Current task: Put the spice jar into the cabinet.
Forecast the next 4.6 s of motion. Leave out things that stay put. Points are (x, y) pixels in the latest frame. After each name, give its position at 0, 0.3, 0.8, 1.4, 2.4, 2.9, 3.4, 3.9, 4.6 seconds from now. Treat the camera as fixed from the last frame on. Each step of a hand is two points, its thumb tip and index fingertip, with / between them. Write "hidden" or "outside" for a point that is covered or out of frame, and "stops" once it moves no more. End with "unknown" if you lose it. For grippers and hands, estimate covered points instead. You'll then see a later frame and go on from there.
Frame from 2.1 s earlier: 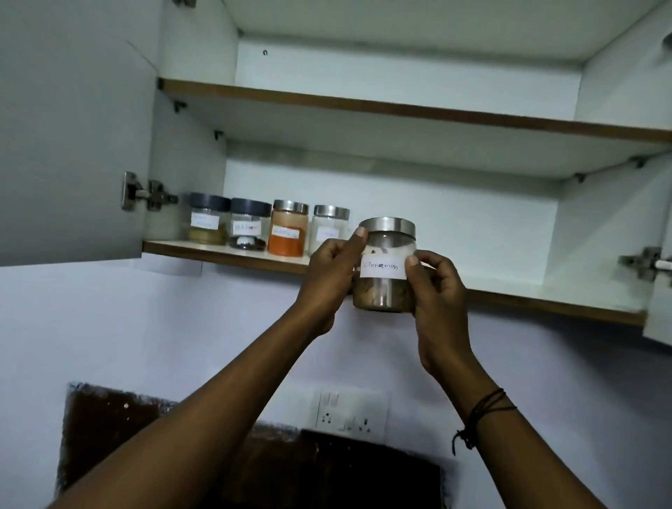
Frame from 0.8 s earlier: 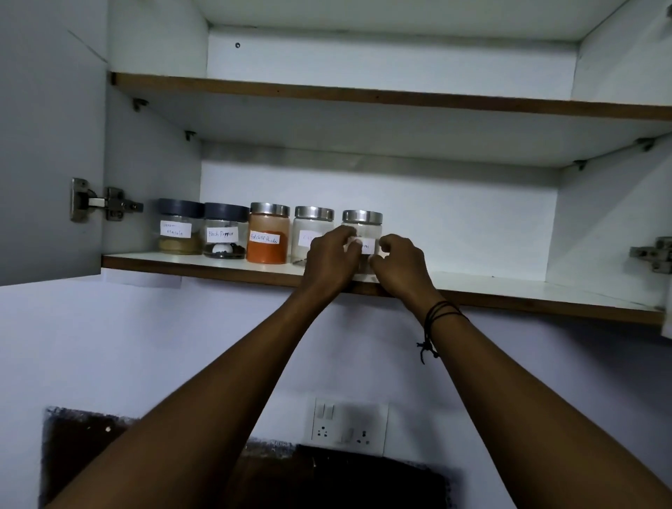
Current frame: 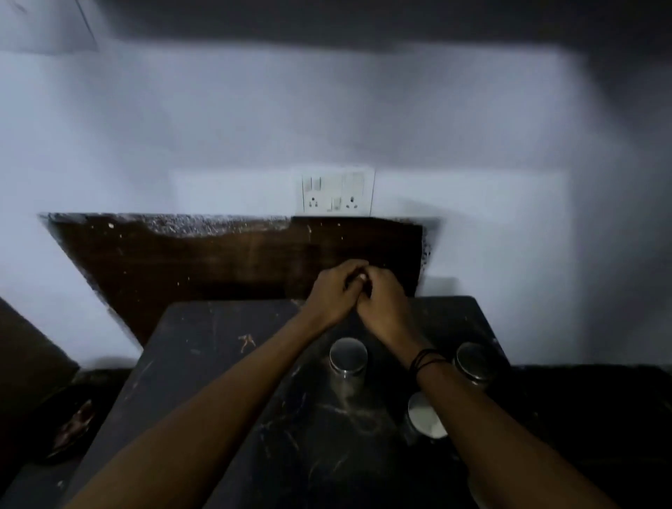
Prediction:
steel-lidded cinnamon jar: (348, 367) (347, 364) (347, 360) (353, 341) (358, 197) outside outside outside outside
left hand: (359, 277)/(365, 263) (354, 361)/(356, 339) (340, 345)/(345, 343) (340, 310)/(350, 321) (346, 153)/(342, 162) outside outside outside (438, 39)/(438, 20)
right hand: (361, 286)/(357, 278) (340, 385)/(351, 346) (330, 375)/(358, 338) (375, 323)/(362, 311) (381, 171)/(364, 159) outside outside outside (452, 56)/(460, 32)

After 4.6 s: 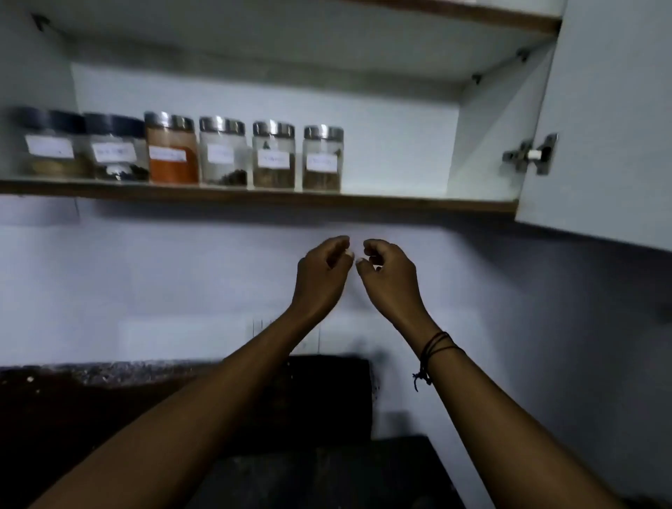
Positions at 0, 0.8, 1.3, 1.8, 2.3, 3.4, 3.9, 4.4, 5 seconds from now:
steel-lidded black pepper jar: hidden outside outside outside outside (380, 166) (379, 156) (373, 167) (373, 172)
left hand: (348, 252)/(348, 238) outside outside outside outside (360, 159)/(353, 149) (364, 152)/(364, 142) (364, 176)/(364, 168) (404, 223)/(418, 217)
right hand: (360, 261)/(364, 244) outside outside outside outside (410, 164)/(406, 156) (388, 173)/(397, 155) (382, 186)/(387, 177) (409, 227)/(404, 217)

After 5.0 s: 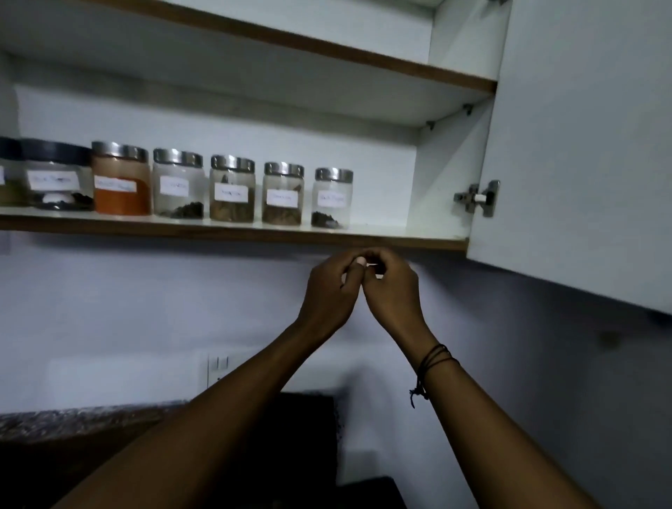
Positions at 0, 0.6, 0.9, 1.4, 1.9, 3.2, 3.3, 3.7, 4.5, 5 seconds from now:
dark-lidded coriander powder jar: outside outside outside outside outside (347, 380) (351, 345) (371, 224) (377, 207) (373, 205)
left hand: (357, 255)/(371, 249) outside outside outside outside (331, 351)/(328, 357) (328, 326)/(330, 324) (356, 214)/(345, 203) (376, 217)/(372, 202) (385, 230)/(388, 223)
right hand: (362, 258)/(358, 248) outside outside outside outside (375, 377)/(374, 365) (377, 346)/(378, 336) (397, 230)/(397, 219) (382, 221)/(392, 215) (388, 236)/(385, 224)

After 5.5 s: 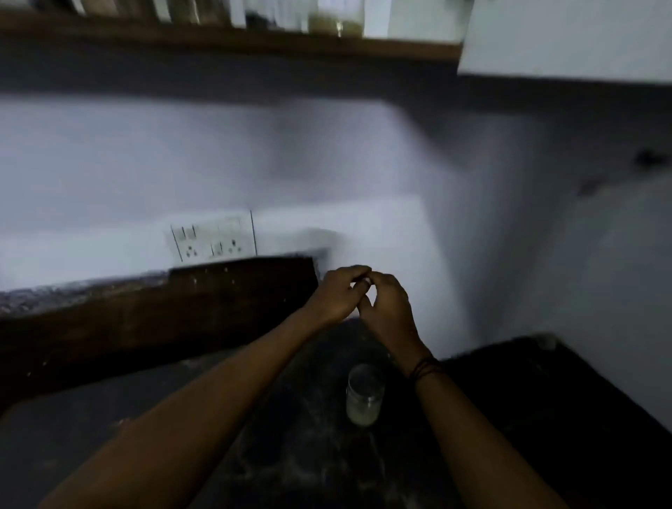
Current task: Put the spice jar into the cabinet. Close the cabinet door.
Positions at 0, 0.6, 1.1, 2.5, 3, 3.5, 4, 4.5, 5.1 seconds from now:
steel-lidded jar of green spice: (364, 396) (367, 396) (360, 372) (344, 194) outside outside outside outside outside
left hand: (366, 279)/(373, 276) (369, 396)/(356, 368) (341, 353)/(346, 365) (323, 157)/(338, 183) outside outside (401, 6)/(400, 2) outside unknown
right hand: (361, 293)/(363, 277) (349, 425)/(372, 384) (342, 375)/(375, 344) (368, 192)/(370, 166) (416, 21)/(426, 9) outside (417, 21)/(425, 7) outside unknown

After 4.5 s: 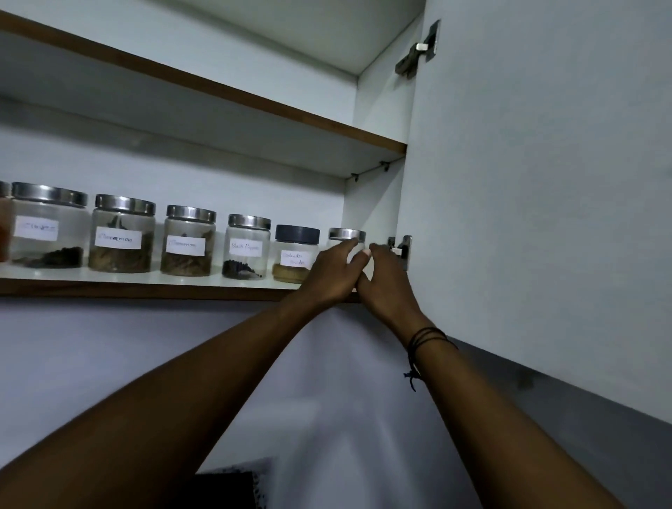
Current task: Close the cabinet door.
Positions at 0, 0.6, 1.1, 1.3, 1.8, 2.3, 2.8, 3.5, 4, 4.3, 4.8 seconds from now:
wood-grain cabinet door with white interior: (541, 184) (541, 184) (588, 120) (600, 118) (440, 98) (305, 109) (297, 129) (279, 120) stops
left hand: (367, 249)/(364, 246) (625, 164)/(650, 153) outside outside outside (129, 86)/(153, 71) (125, 137)/(134, 117) (131, 153)/(144, 134) outside unknown
right hand: (356, 265)/(351, 259) (629, 197)/(621, 145) outside outside (512, 64)/outside (138, 192)/(147, 93) (156, 227)/(149, 150) (147, 221)/(146, 150) outside unknown

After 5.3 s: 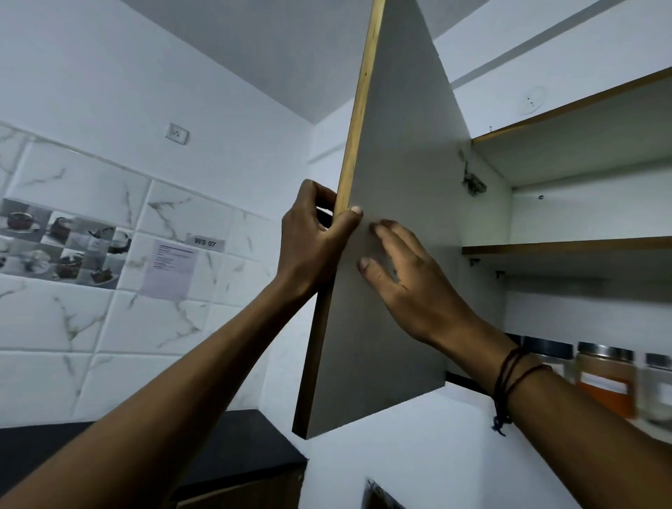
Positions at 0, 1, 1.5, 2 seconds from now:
wood-grain cabinet door with white interior: (391, 220) (590, 262) (575, 261) (574, 262)
left hand: (357, 205)/(338, 206) outside outside outside
right hand: (363, 254)/(370, 219) outside outside outside

